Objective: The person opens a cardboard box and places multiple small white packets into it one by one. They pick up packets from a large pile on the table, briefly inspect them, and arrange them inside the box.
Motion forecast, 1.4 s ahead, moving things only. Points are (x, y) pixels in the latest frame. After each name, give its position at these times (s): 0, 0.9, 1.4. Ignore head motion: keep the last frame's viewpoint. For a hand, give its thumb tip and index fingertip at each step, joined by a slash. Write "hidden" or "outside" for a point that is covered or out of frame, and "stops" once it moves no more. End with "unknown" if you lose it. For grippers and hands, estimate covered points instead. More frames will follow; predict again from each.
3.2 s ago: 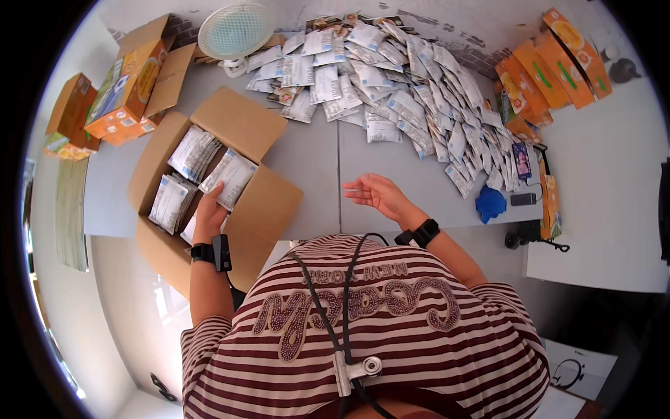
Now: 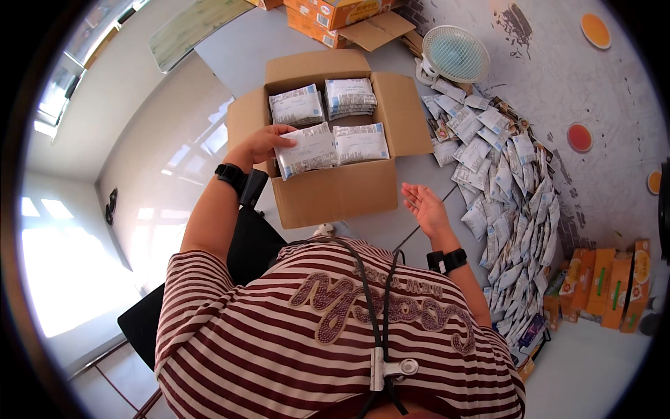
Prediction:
left hand: (295, 141)/(300, 134) (269, 139)/(265, 122) (226, 167)/(238, 165)
right hand: (423, 186)/(414, 187) (402, 167)/(403, 158) (389, 170)/(388, 159)

